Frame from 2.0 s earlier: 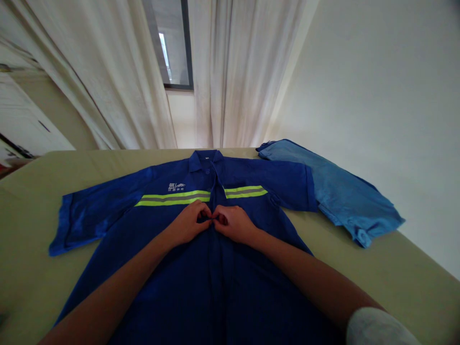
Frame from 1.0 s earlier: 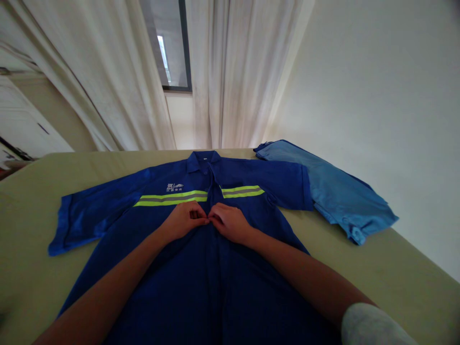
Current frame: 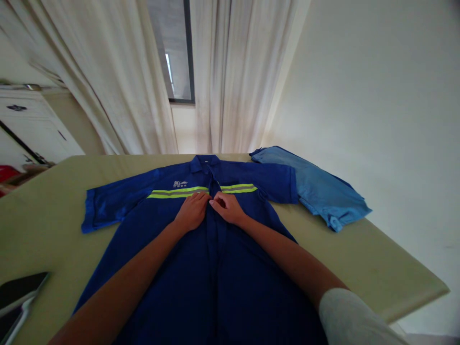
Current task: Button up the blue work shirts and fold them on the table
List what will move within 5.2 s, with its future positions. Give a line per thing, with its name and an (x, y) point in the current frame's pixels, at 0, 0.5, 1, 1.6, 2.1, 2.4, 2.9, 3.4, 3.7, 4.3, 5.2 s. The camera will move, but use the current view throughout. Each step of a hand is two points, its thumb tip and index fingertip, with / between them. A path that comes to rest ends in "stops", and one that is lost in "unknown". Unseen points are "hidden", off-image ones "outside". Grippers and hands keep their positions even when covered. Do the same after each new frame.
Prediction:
dark blue work shirt with reflective stripes: (212, 230) (215, 237) (217, 242) (217, 245) (218, 244) (218, 244) (216, 247) stops
left hand: (206, 203)/(211, 202) (200, 210)/(207, 202) (208, 234)/(216, 234) (215, 248)/(216, 243) (215, 243)/(214, 242) (212, 247)/(212, 246) (211, 243)/(213, 245) (210, 249)/(215, 244) (209, 250)/(216, 247) (211, 249)/(214, 249) (212, 246)/(215, 247)
right hand: (209, 203)/(214, 207) (216, 231)/(216, 224) (213, 250)/(216, 231) (222, 243)/(222, 237) (219, 241)/(218, 238) (219, 241)/(219, 240) (219, 244)/(218, 241) (219, 244)/(218, 237) (219, 245)/(218, 240) (218, 245)/(219, 243) (221, 241)/(216, 243)

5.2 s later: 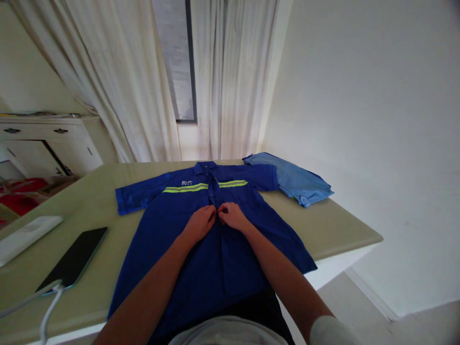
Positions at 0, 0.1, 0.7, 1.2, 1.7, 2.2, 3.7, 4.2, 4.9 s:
dark blue work shirt with reflective stripes: (218, 218) (218, 218) (217, 218) (216, 217) (217, 218) (216, 216) (214, 204) stops
left hand: (214, 216)/(216, 217) (213, 216)/(216, 217) (214, 213)/(215, 212) (213, 213)/(216, 214) (213, 217)/(214, 215) (214, 217)/(214, 216) (209, 207)/(213, 206) (219, 228)/(218, 224) (221, 228)/(219, 223)

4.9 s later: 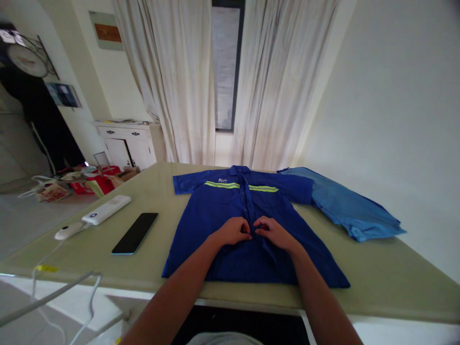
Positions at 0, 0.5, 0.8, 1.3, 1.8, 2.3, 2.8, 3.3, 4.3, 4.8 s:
left hand: (251, 239)/(249, 234) (249, 241)/(246, 238) (250, 235)/(249, 233) (246, 238)/(249, 235) (247, 235)/(249, 235) (249, 232)/(251, 227) (246, 232)/(247, 232) (247, 229)/(247, 228) (248, 230)/(247, 230) (244, 218)/(244, 222)
right hand: (256, 232)/(253, 228) (258, 231)/(258, 230) (254, 231)/(255, 232) (252, 234)/(254, 235) (252, 229)/(252, 234) (252, 236)/(250, 234) (249, 234)/(249, 233) (250, 227)/(249, 227) (250, 224)/(250, 227) (252, 221)/(255, 220)

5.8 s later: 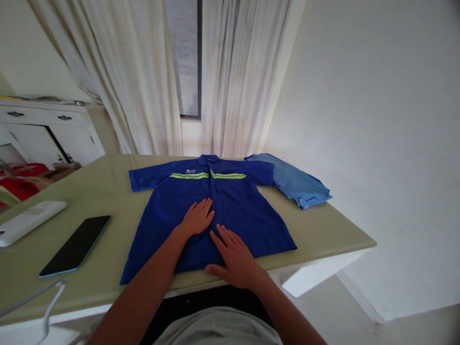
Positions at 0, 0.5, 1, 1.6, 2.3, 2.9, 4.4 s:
dark blue work shirt with reflective stripes: (213, 204) (209, 214) (206, 216) stops
left hand: (213, 212)/(213, 201) (220, 190)/(217, 185) (212, 183)/(210, 178) (209, 177)/(209, 175) (201, 170)/(200, 173) (187, 167)/(187, 167) (188, 169)/(188, 169)
right hand: (207, 270)/(210, 233) (214, 289)/(206, 260) unknown

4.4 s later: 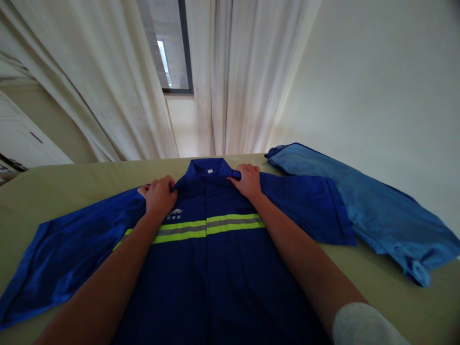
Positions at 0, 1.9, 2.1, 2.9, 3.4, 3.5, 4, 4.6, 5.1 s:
dark blue work shirt with reflective stripes: (209, 283) (202, 306) (206, 316) (201, 312) (200, 313) (198, 312) (198, 318) (194, 309) (197, 304)
right hand: (228, 177)/(233, 173) (219, 225)/(211, 217) (219, 224)/(212, 217) (218, 224)/(211, 217) stops

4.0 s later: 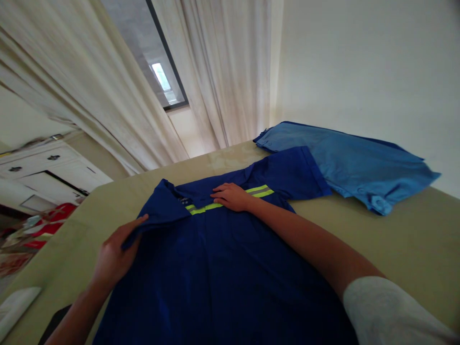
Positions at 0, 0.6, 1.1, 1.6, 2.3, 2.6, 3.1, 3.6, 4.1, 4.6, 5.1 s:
dark blue work shirt with reflective stripes: (206, 259) (206, 259) (208, 255) (216, 253) (215, 257) (217, 257) (216, 255) (214, 256) (217, 258) (218, 264) (214, 269)
left hand: (140, 236)/(147, 216) (139, 246)/(152, 227) (188, 189)/(178, 183) (192, 190)/(182, 185) (192, 192)/(184, 185) (193, 187)/(191, 181) (227, 194)/(224, 190) (233, 201)/(232, 191) (281, 253)/(288, 230) (278, 254)/(275, 250) (165, 256)/(170, 245)
right hand: (214, 201)/(210, 197) (214, 200)/(210, 198) (213, 202)/(210, 197) (288, 154)/(303, 152) (225, 184)/(221, 166) (269, 234)/(250, 194) (285, 205)/(266, 196) (258, 184)/(253, 178) (243, 176)/(240, 165) (266, 221)/(262, 201) (267, 233)/(261, 218)

